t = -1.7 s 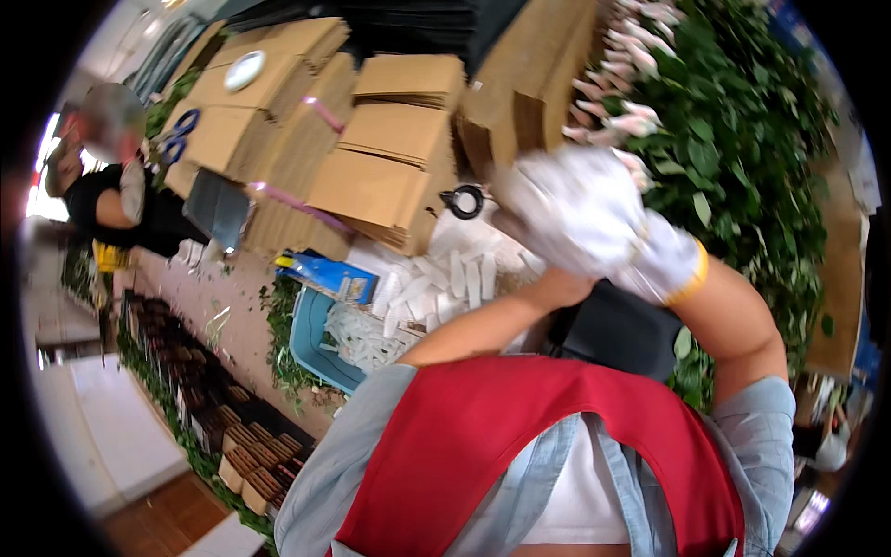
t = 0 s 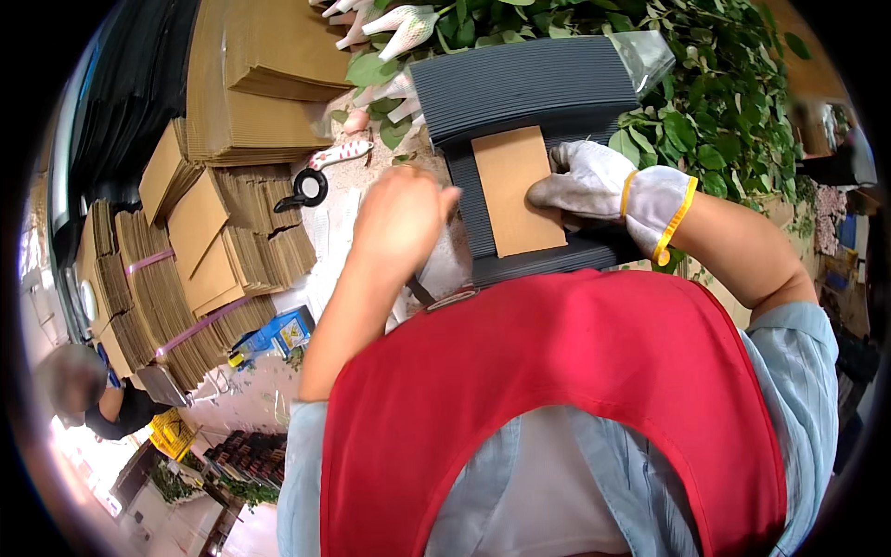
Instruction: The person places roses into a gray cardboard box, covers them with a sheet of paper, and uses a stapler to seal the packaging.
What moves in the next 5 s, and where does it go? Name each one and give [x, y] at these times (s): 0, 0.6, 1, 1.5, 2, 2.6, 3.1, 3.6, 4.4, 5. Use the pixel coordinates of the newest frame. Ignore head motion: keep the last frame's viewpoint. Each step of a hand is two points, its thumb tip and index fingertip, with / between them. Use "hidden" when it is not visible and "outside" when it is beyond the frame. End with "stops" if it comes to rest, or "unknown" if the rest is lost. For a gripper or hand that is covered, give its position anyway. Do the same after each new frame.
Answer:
bunch of pink roses: hidden outside hidden outside hidden outside [489, 23] outside [352, 121] [357, 122]
white mesh bud sleeve: hidden hidden hidden hidden hidden hidden hidden hidden [319, 182] [345, 163]
white mesh bud sleeve: hidden hidden hidden hidden hidden hidden hidden hidden [380, 201] [418, 179]
left hand: [463, 197]/[449, 181] [513, 251]/[516, 234] [521, 250]/[529, 236] [506, 241]/[515, 229] [514, 236]/[522, 227] [522, 239]/[530, 228] [521, 236]/[529, 226] [518, 239]/[527, 229] [239, 342]/[242, 234] [227, 315]/[256, 234]
right hand: [531, 200]/[539, 203] outside outside outside unknown

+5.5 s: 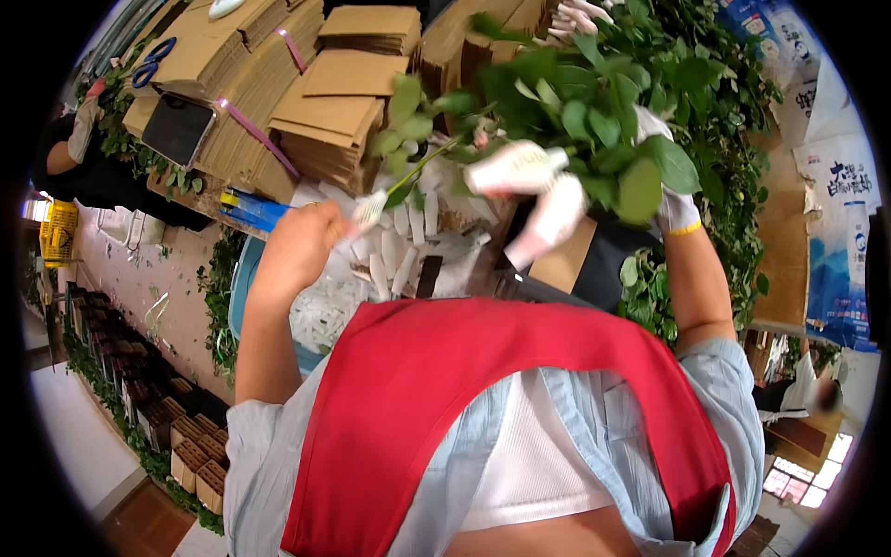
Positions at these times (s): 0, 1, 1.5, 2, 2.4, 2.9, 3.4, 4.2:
bunch of pink roses: [592, 146] [584, 154] [567, 148] [537, 151] [596, 198] [666, 267] [613, 276] [595, 280]
leafy rose stem with white mesh sleeve: [411, 167] [438, 153] stops
white mesh bud sleeve: [515, 168] [500, 181] [411, 198] hidden hidden hidden hidden hidden
white mesh bud sleeve: [550, 219] [534, 219] [520, 205] [413, 257] hidden hidden hidden hidden
left hand: [354, 210]/[341, 208] [438, 204]/[457, 183] [358, 226]/[365, 199] [416, 262]/[406, 240] [409, 281]/[377, 268] [529, 270]/[550, 261] [533, 277]/[556, 259] [526, 287]/[557, 261]
right hand: [612, 141]/[609, 109] [605, 144]/[597, 118] [602, 146]/[593, 119] [571, 139]/[565, 113] [683, 120]/[674, 82] [694, 289]/[709, 265] [566, 287]/[562, 281] [621, 231]/[631, 233]

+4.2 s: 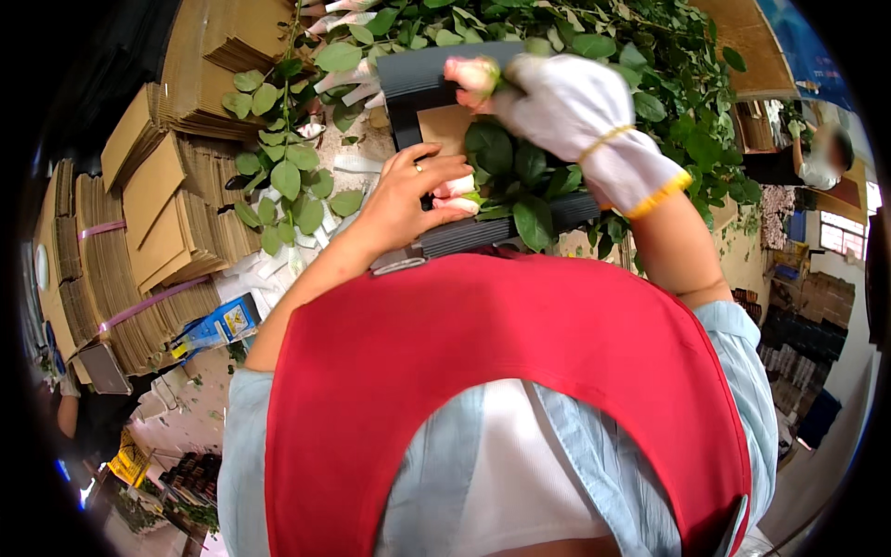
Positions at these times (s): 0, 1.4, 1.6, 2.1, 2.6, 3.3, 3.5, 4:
bunch of pink roses: [522, 167] [532, 168] [515, 162] [531, 187] [534, 151] [549, 157] [523, 160] [518, 188]
single pink rose: hidden hidden hidden hidden hidden outside outside [528, 84]
white mesh bud sleeve: hidden hidden hidden hidden hidden hidden outside [462, 76]
left hand: [455, 219]/[467, 171] [454, 190]/[456, 136] [452, 193]/[448, 149] [440, 190]/[445, 150] [441, 184]/[439, 166] [439, 178]/[441, 133] [436, 174]/[422, 122] [430, 161]/[430, 124]
right hand: [513, 95]/[529, 86] [515, 58]/[512, 46] [558, 42]/[553, 27] [483, 142]/[484, 132] outside unknown

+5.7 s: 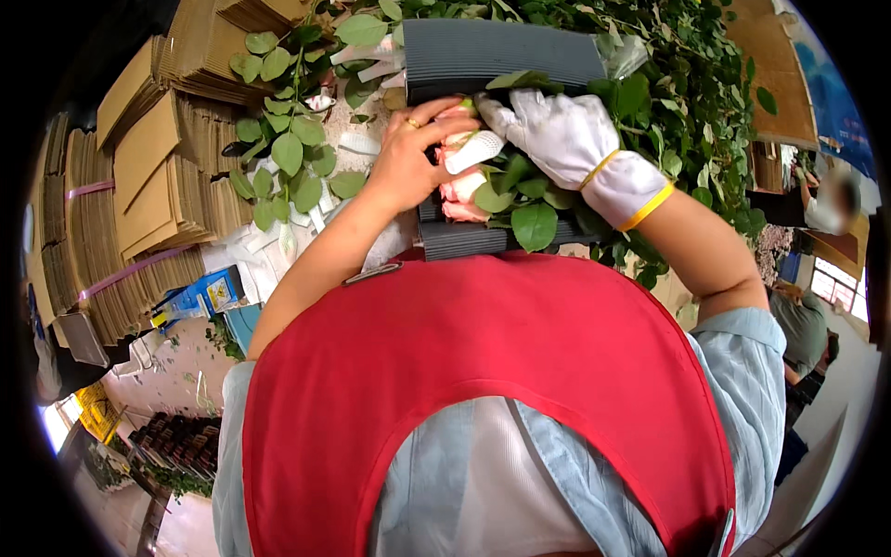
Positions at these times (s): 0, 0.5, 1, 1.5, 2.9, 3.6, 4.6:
gray corrugated cardboard box wrapper: [504, 132] [504, 132] [504, 132] [504, 132] [524, 139] [494, 121] [514, 139]
brown paper sheet: hidden hidden hidden [128, 243] [492, 160] hidden hidden
bunch of pink roses: [529, 188] [508, 181] [510, 156] [541, 154] [579, 177] hidden hidden
white mesh bud sleeve: [473, 150] [204, 412] hidden hidden hidden hidden hidden
left hand: [459, 161]/[474, 127] [411, 137]/[422, 108] [457, 199]/[464, 148] [486, 192]/[487, 144] [463, 202]/[497, 144] [425, 146]/[443, 136] [469, 168]/[483, 153]
right hand: [526, 125]/[487, 98] [519, 164]/[497, 139] [505, 204]/[521, 191] [212, 150]/[202, 146] [534, 81]/[534, 65] [464, 184]/[472, 165] [482, 183]/[452, 118]

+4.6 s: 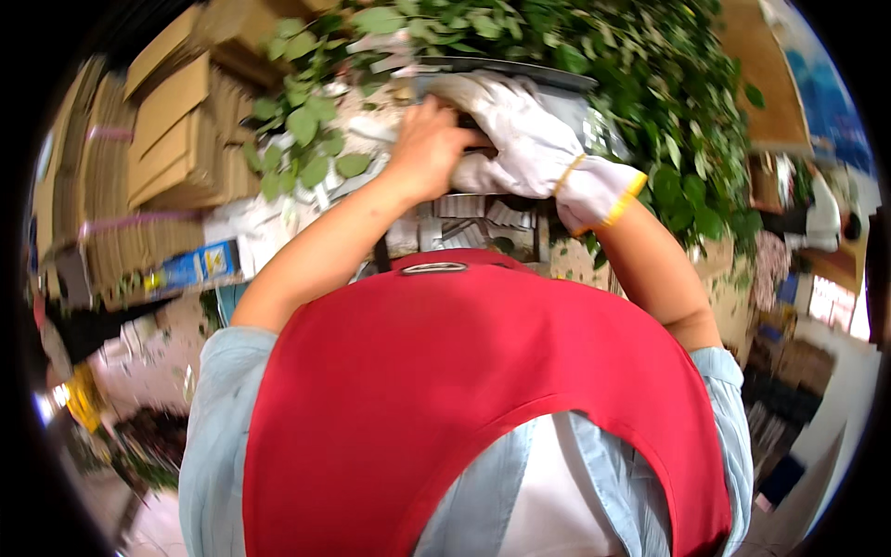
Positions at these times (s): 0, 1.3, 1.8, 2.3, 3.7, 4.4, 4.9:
gray corrugated cardboard box wrapper: [515, 128] [502, 154] [505, 138] [498, 130] [510, 130] [492, 135] [500, 135]
silver stapler: hidden [384, 177] [398, 178] [387, 220] [440, 111] [620, 161] [612, 156]
left hand: [473, 155]/[486, 143] [382, 232]/[382, 166] [388, 229]/[390, 177] [377, 240]/[387, 193] [452, 135]/[465, 122] [525, 162]/[558, 138] [492, 134]/[518, 127]
right hand: [484, 160]/[460, 98] [468, 148]/[474, 127] [473, 135]/[469, 116] [476, 128]/[477, 111] [503, 89]/[488, 52] [637, 197]/[627, 173] [625, 183]/[620, 164]

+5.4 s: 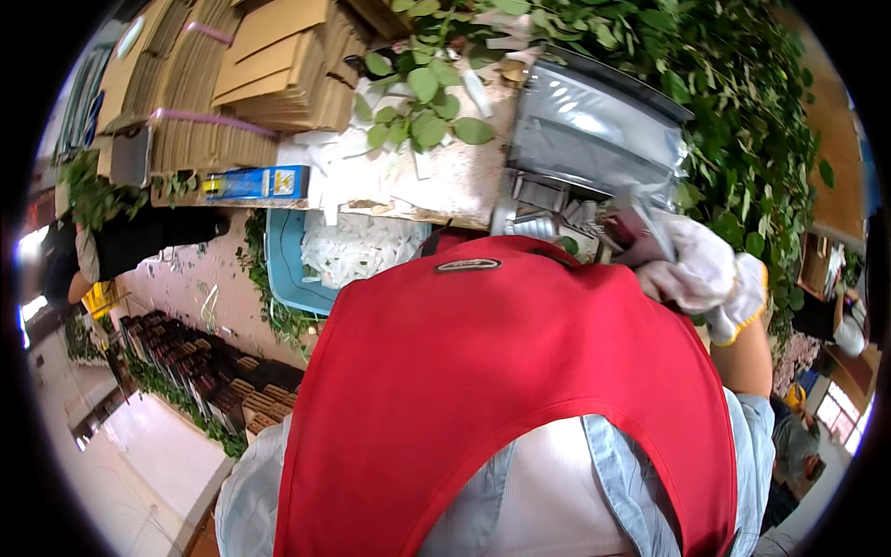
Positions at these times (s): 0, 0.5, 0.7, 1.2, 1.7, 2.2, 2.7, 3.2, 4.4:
silver stapler: [638, 230] [477, 176] [456, 163] [456, 163] [456, 163] hidden hidden hidden hidden
strip of clear tape: hidden hidden hidden hidden hidden hidden [348, 197] [661, 210] hidden
left hand: [376, 265]/[377, 249] [380, 225]/[380, 207] [386, 217]/[384, 198] [393, 203]/[389, 185] [371, 232]/[359, 222] [327, 244]/[322, 226] [302, 169]/[312, 171] [686, 166]/[692, 156] [337, 203]/[329, 187]
right hand: [656, 273]/[622, 225] [481, 187]/[482, 197] [470, 185]/[492, 181] [489, 204]/[489, 200] [462, 216]/[458, 205] [308, 189]/[299, 168] [387, 212]/[401, 219] [628, 245]/[611, 239] [312, 176]/[316, 155]

